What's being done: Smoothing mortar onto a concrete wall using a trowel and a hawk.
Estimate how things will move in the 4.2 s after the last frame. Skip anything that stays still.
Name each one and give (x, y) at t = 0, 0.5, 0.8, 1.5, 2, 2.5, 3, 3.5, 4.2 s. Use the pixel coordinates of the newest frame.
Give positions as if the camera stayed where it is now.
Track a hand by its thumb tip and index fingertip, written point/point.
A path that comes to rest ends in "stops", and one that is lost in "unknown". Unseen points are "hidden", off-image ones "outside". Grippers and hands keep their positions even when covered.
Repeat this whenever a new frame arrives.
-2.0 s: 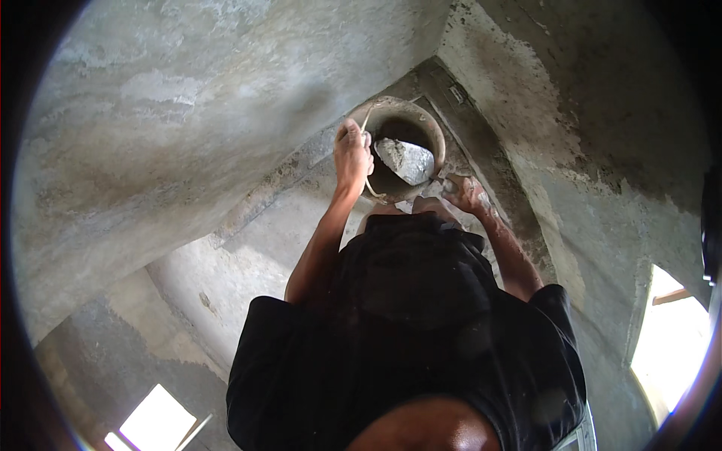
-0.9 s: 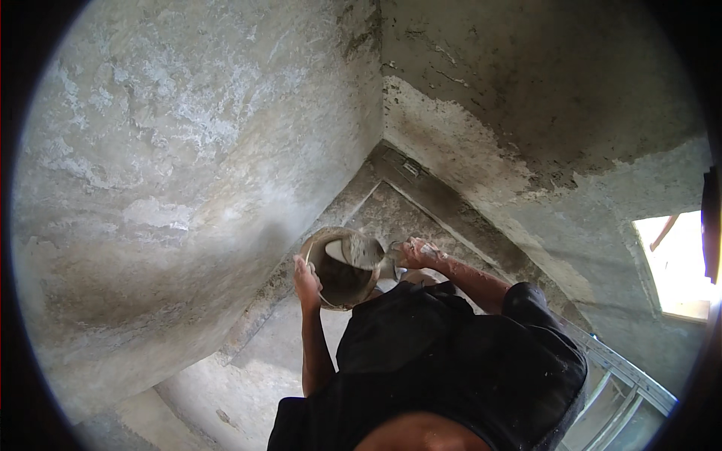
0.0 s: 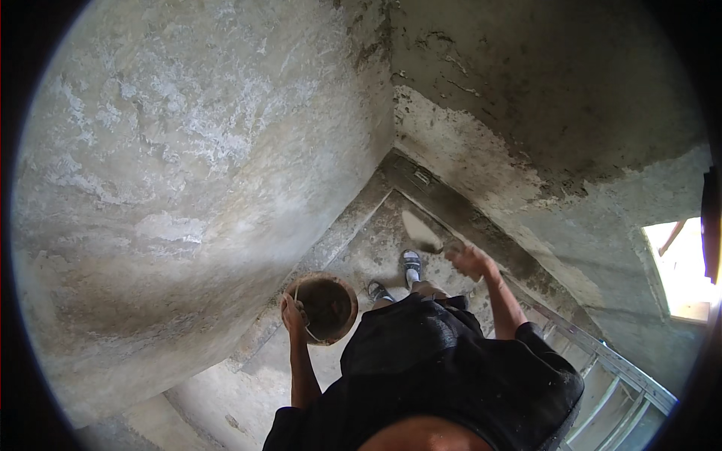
mortar bucket: (323, 308) (343, 283) (351, 287) (328, 303) (333, 298) (342, 295) (336, 293) (340, 287) (348, 288)
pointed trowel with wooden handle: (425, 236) (458, 71) (457, 49) (473, 29) (451, 74) (472, 29) (461, 154) (371, 272) (358, 284)
left hand: (285, 295)/(298, 304) (309, 287)/(315, 282) (326, 282)/(339, 282) (305, 296)/(325, 309) (309, 293)/(328, 307) (314, 288)/(333, 298) (328, 281)/(332, 288) (337, 266)/(341, 271) (351, 259)/(367, 271)
right hand: (446, 262)/(446, 255) (483, 96)/(482, 81) (479, 65)/(482, 59) (491, 49)/(503, 41) (477, 102)/(480, 90) (492, 61)/(503, 56) (502, 177)/(504, 187) (378, 280)/(379, 276) (405, 309)/(404, 294)

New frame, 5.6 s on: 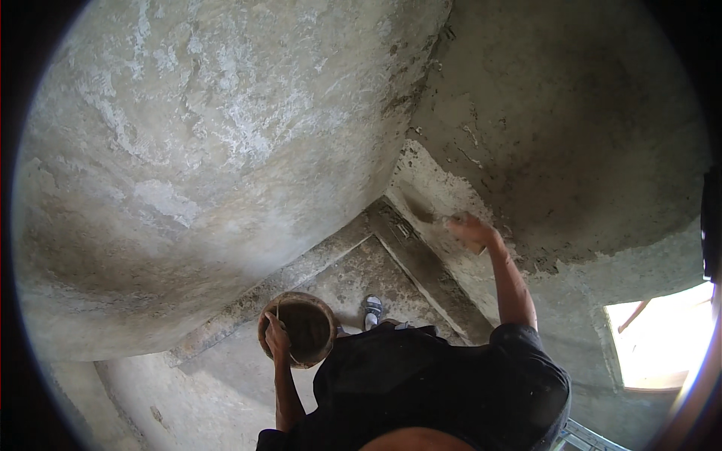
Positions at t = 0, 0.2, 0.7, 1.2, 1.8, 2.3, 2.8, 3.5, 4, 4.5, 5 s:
mortar bucket: (298, 329) (297, 325) (305, 317) (303, 322) (296, 318) (312, 314) (327, 290) (339, 288) (343, 274) (364, 265) (350, 275)
pointed trowel with wooden handle: (421, 206) (420, 190) (472, 50) (486, 33) (474, 34) (490, 62) (364, 285) (320, 288) (334, 283) (383, 260) (426, 173)
left hand: (266, 313)/(284, 328) (266, 311)/(286, 328) (276, 307)/(294, 321) (273, 310)/(292, 323) (272, 306)/(289, 323) (297, 296)/(303, 308) (327, 286)/(326, 270) (356, 255)/(354, 274) (390, 258)/(387, 271) (324, 234)/(345, 249) (326, 253)/(343, 263)
right hand: (447, 224)/(453, 216) (443, 222)/(447, 208) (483, 75)/(495, 69) (498, 53)/(510, 58) (493, 47)/(506, 50) (506, 121)/(510, 111) (407, 285)/(402, 279) (356, 305)/(354, 300) (365, 304)/(361, 292) (415, 287)/(412, 266) (460, 207)/(460, 188)

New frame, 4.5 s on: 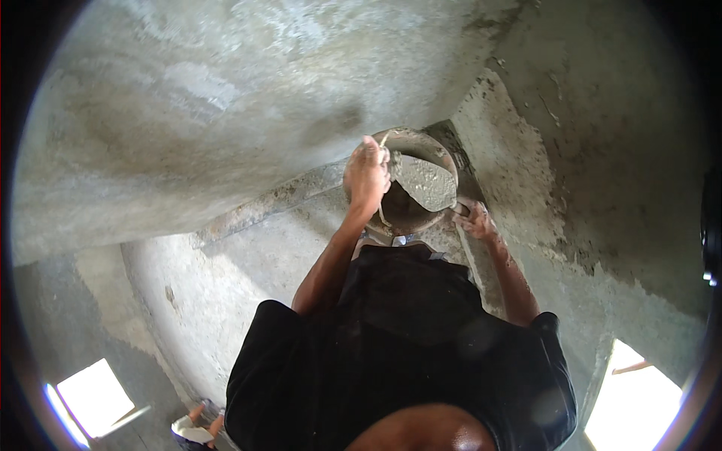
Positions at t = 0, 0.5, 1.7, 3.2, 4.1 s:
mortar bucket: (402, 183) (385, 189) (353, 167) (375, 154) (395, 173)
pointed trowel with wooden handle: (426, 184) (499, 105) hidden (400, 186) (396, 208)
left hand: (365, 137)/(386, 160) (365, 158)/(381, 174) (337, 132)/(351, 157) (421, 133)/(406, 137) (452, 143)/(434, 160)
right hand: (451, 225)/(455, 201) (525, 158)/(532, 137) unknown

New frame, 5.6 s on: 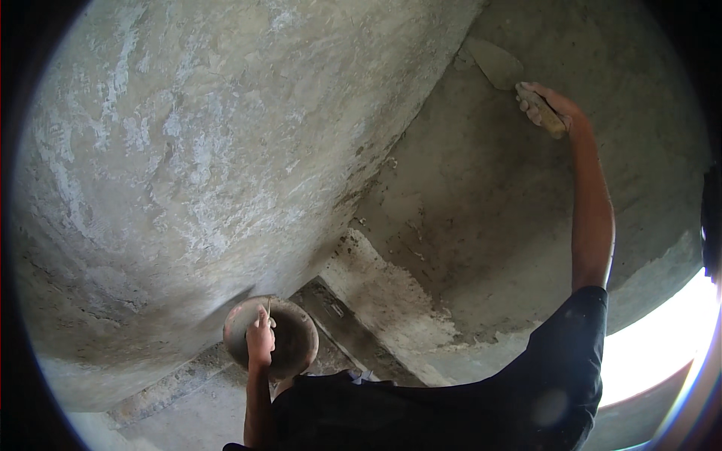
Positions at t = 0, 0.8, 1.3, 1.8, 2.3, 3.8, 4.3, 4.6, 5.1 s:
mortar bucket: (272, 337) (267, 357) (255, 364) (253, 353) (262, 354) (308, 360) (340, 361) (347, 362) (341, 363)
pointed trowel with wooden handle: (499, 67) (460, 93) (477, 102) (473, 56) (442, 118) (296, 366) (320, 360) (324, 357) (325, 381)
left hand: (258, 306)/(271, 330) (254, 321)/(266, 344) (243, 332)/(256, 355) (241, 334)/(250, 350) (250, 327)/(262, 351) (346, 335)/(339, 346) (377, 345)/(365, 339) (385, 335)/(375, 336) (397, 339)/(389, 353)
right hand: (525, 84)/(523, 96) (455, 119)/(443, 124) (458, 143)/(452, 146) (460, 80)/(446, 95) (427, 142)/(420, 153) (329, 374)/(326, 365) (359, 358)/(354, 345) (358, 368)/(350, 350) (365, 387)/(355, 373)

